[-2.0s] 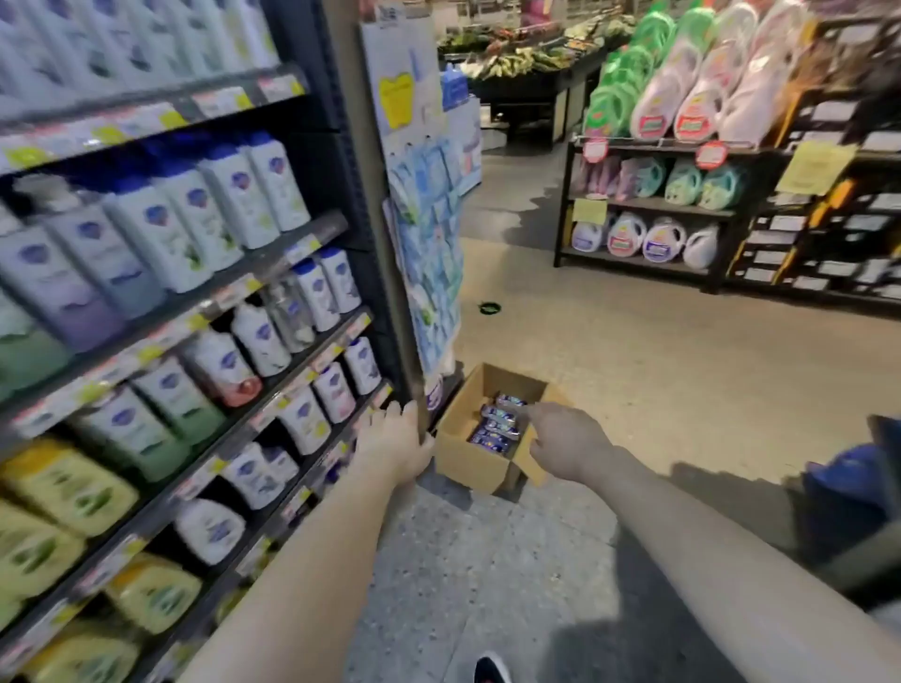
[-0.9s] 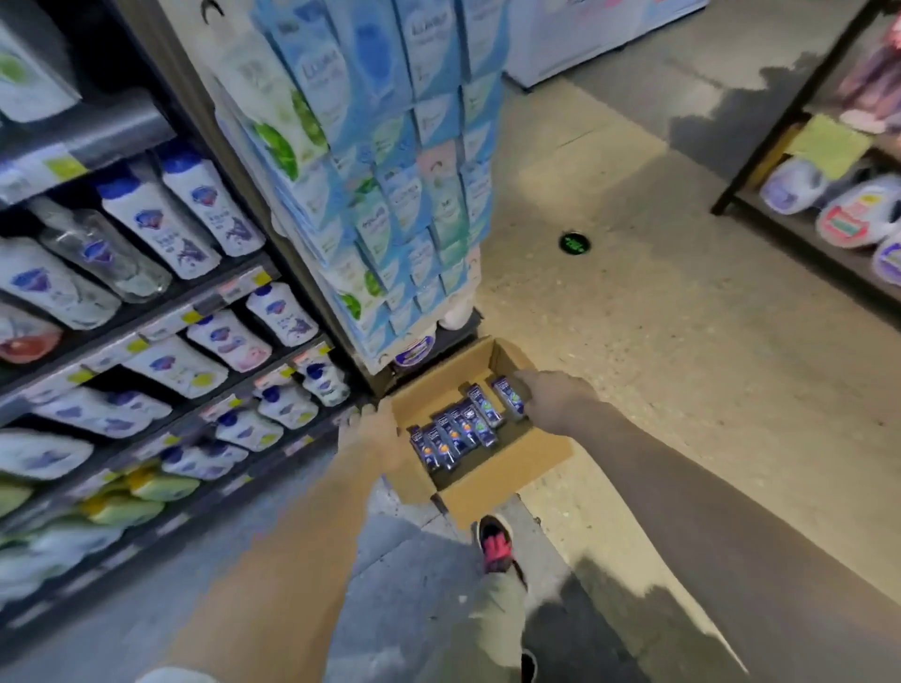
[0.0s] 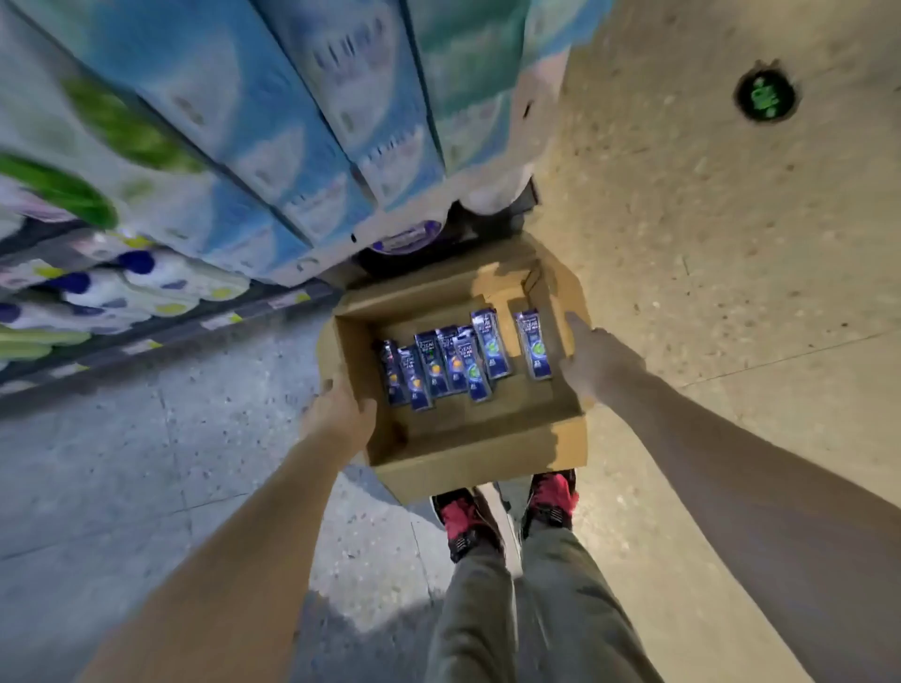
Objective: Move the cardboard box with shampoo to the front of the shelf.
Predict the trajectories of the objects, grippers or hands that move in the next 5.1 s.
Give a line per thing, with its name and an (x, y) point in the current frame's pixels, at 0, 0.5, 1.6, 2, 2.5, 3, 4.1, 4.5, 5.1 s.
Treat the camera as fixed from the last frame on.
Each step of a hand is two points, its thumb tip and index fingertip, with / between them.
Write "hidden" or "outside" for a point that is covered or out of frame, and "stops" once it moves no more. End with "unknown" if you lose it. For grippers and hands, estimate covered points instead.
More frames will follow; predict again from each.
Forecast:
open cardboard box: (453, 369) (460, 367) (457, 400) (398, 501) outside outside outside outside outside
left hand: (364, 397)/(340, 363) (371, 380)/(338, 347) (311, 429)/(273, 385) (88, 567)/outside outside unknown
right hand: (568, 355)/(572, 302) (541, 344)/(553, 291) (573, 360)/(577, 296) (615, 439)/(626, 311) unknown

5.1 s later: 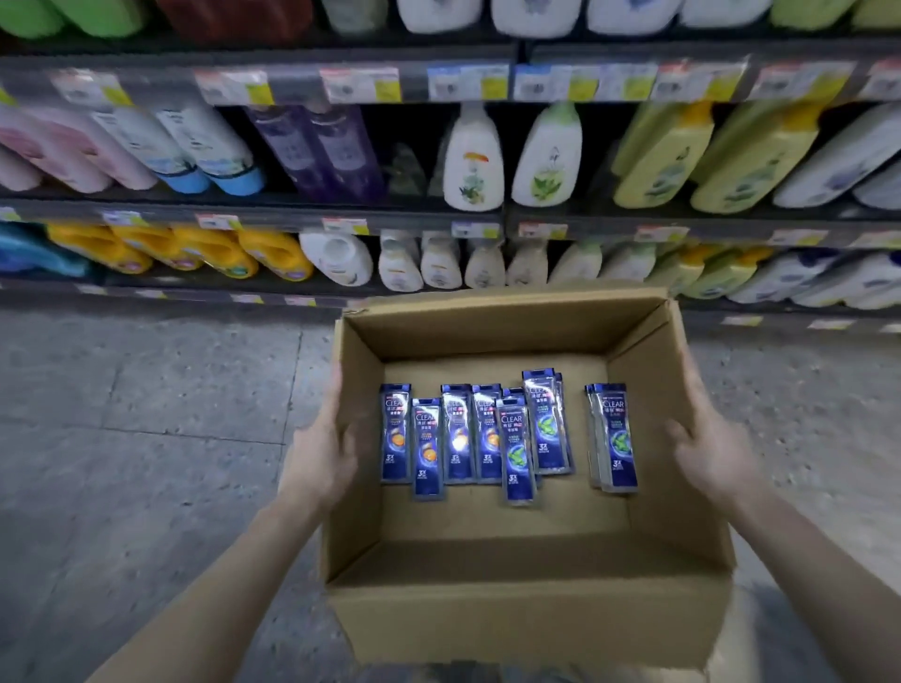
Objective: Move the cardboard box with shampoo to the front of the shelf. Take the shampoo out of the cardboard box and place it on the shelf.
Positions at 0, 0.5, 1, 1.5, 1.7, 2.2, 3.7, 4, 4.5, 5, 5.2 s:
open cardboard box: (524, 472) (523, 414) (477, 398) (452, 386) (444, 381) (439, 372) (448, 392) stops
blue Clear shampoo bottle with green emblem: (546, 421) (546, 421) (546, 421) (546, 421) (546, 421) (546, 421) (465, 363) (455, 340) (315, 208) hidden hidden
blue Clear shampoo bottle with green emblem: (515, 451) (515, 451) (515, 451) (515, 451) (515, 451) (515, 451) (452, 379) (440, 362) (275, 280) hidden hidden
left hand: (352, 431)/(334, 358) (414, 387)/(413, 335) (389, 384)/(387, 343) (373, 374)/(369, 336) (365, 370)/(361, 333) (362, 361)/(356, 324) (460, 378)/(443, 372) (446, 369)/(436, 356) (320, 296)/(306, 264) unknown
right hand: (671, 422)/(694, 342) (625, 409)/(638, 353) (553, 398)/(567, 352) (532, 391)/(541, 345) (522, 385)/(533, 341) (519, 377)/(527, 333) (458, 363)/(466, 361) (452, 342)/(459, 330) (356, 239)/(367, 201) unknown

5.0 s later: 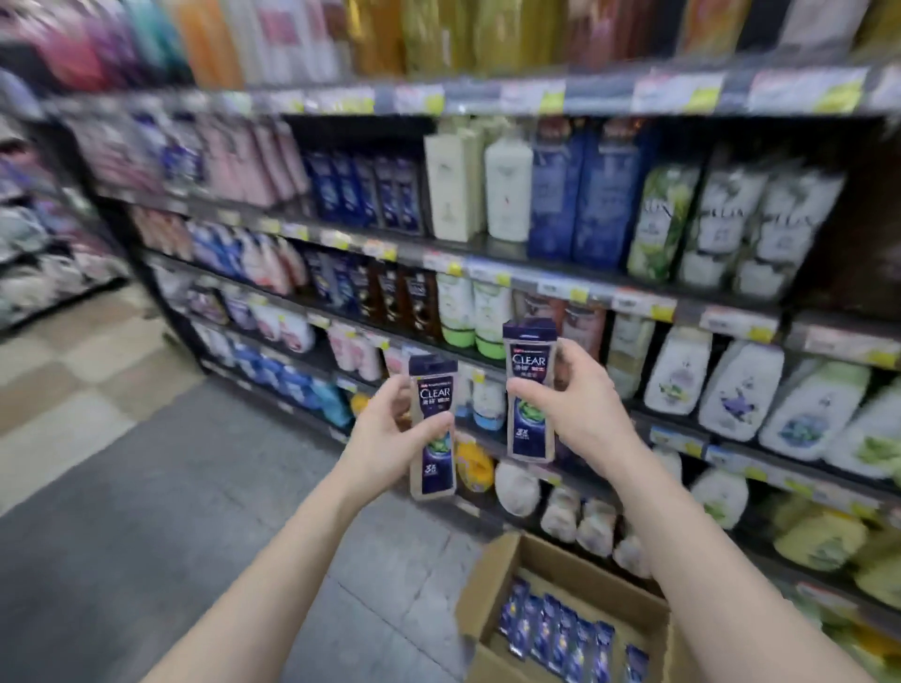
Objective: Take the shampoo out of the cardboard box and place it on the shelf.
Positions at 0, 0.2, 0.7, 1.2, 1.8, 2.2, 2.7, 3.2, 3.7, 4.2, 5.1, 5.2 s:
blue Clear shampoo bottle with green emblem: (531, 390) (436, 346) (116, 235) (124, 196) (209, 158) (232, 163) (262, 168) (274, 168) (293, 167) (297, 165) (256, 141) (256, 141)
blue Clear shampoo bottle with green emblem: (432, 427) (305, 399) outside (2, 196) (147, 156) (169, 159) (180, 160) (183, 156) (185, 156) (186, 157) (226, 156) (236, 159)
left hand: (448, 419)/(435, 392) (351, 385)/(334, 352) (55, 255)/(42, 228) (75, 204)/(64, 187) (187, 175)/(184, 159) (205, 175)/(204, 158) (212, 177)/(215, 160) (216, 172)/(218, 157) (218, 173)/(220, 157) (219, 174)/(222, 157) (252, 162)/(259, 152) (261, 167)/(264, 155)
right hand: (506, 381)/(524, 352) (416, 338)/(435, 297) (121, 231)/(135, 196) (132, 194)/(145, 174) (222, 165)/(225, 154) (245, 168)/(252, 161) (275, 175)/(285, 162) (286, 188)/(293, 174) (303, 184)/(314, 170) (306, 180)/(316, 166) (265, 187)/(266, 177) (260, 188)/(272, 179)

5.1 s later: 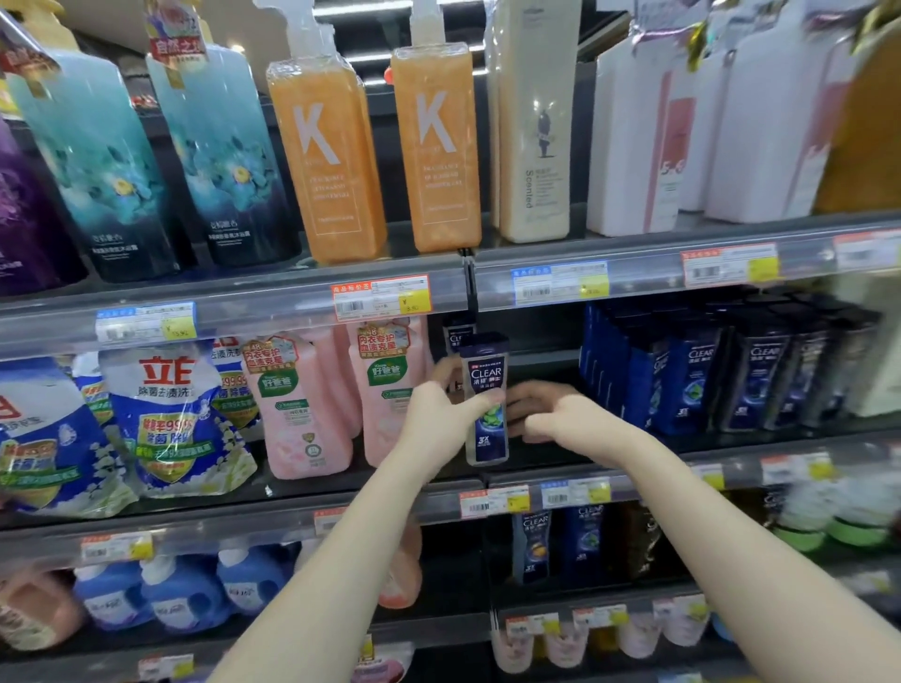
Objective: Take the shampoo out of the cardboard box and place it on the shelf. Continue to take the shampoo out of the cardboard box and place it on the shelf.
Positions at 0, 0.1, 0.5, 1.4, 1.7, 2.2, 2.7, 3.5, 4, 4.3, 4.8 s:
blue Clear shampoo bottle with green emblem: (486, 399) (490, 397) (489, 395) (467, 368) (467, 367) (466, 366) (466, 367) (479, 377) hidden hidden hidden
left hand: (500, 391)/(478, 364) (501, 392)/(484, 365) (484, 408)/(470, 387) (465, 415)/(450, 384) (470, 413)/(451, 383) (474, 414)/(458, 381) (476, 414)/(458, 381) (656, 543)/(653, 483) outside outside outside
right hand: (521, 430)/(497, 407) (507, 435)/(500, 406) (495, 418)/(496, 395) (477, 400)/(479, 380) (476, 397)/(478, 377) (477, 404)/(479, 386) (480, 404)/(480, 391) (696, 513)/(674, 466) outside outside outside

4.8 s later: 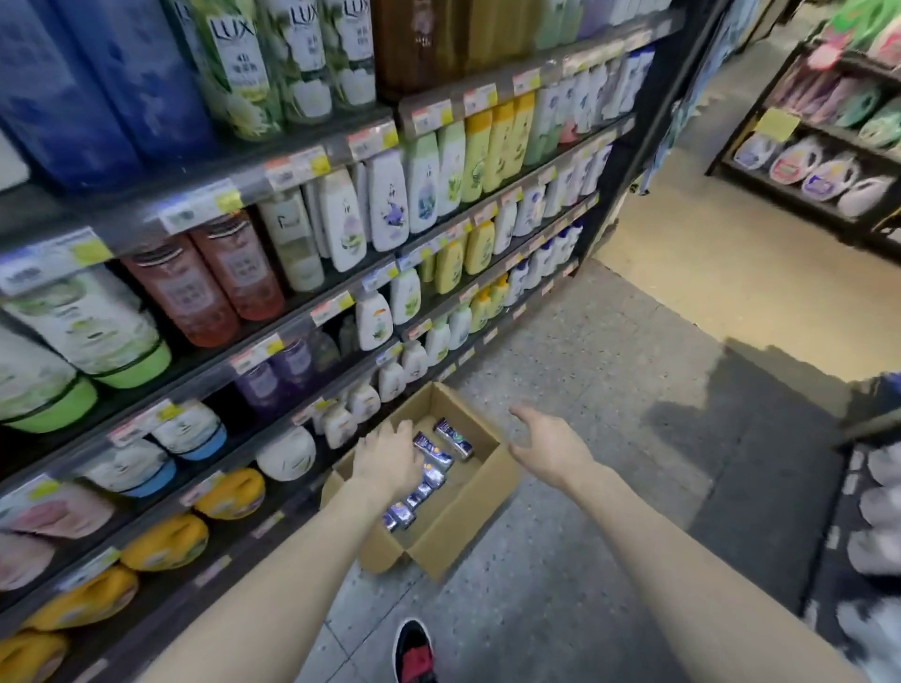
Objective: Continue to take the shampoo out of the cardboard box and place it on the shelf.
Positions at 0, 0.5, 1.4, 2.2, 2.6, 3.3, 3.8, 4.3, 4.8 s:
blue Clear shampoo bottle with green emblem: (453, 438) (453, 438) (453, 438) (445, 437) (446, 441) (436, 420) (450, 402) (458, 401) (458, 401)
left hand: (416, 449)/(405, 432) (415, 408)/(397, 402) (432, 463)/(416, 457) (431, 476)/(417, 472) (431, 480)/(417, 476) (442, 450)/(435, 449) (453, 440)/(446, 438) (455, 430)/(445, 437) (455, 439)/(440, 440)
right hand: (512, 446)/(511, 407) (476, 377)/(480, 371) (447, 432)/(450, 428) (440, 446)/(452, 433) (440, 445)/(448, 434) (432, 425)/(434, 416) (445, 408)/(448, 399) (452, 405)/(452, 393) (453, 405)/(454, 391)

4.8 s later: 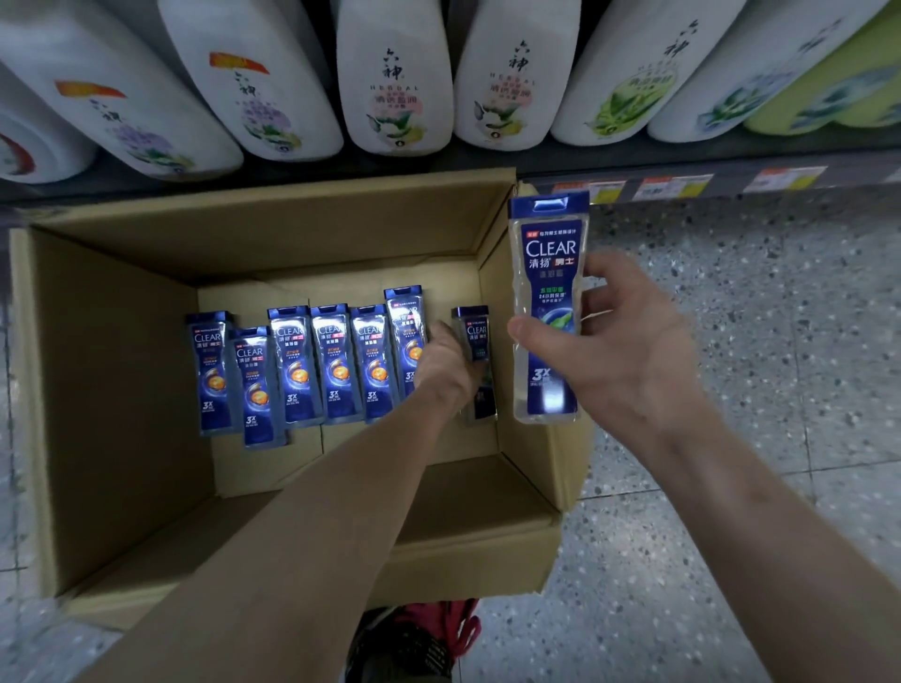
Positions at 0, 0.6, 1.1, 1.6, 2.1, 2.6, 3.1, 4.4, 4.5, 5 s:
blue Clear shampoo bottle with green emblem: (548, 307) (462, 244) hidden hidden hidden hidden hidden hidden hidden hidden
left hand: (482, 362)/(453, 337) (373, 364)/(362, 298) unknown
right hand: (510, 314)/(559, 263) (377, 264)/(477, 162) unknown

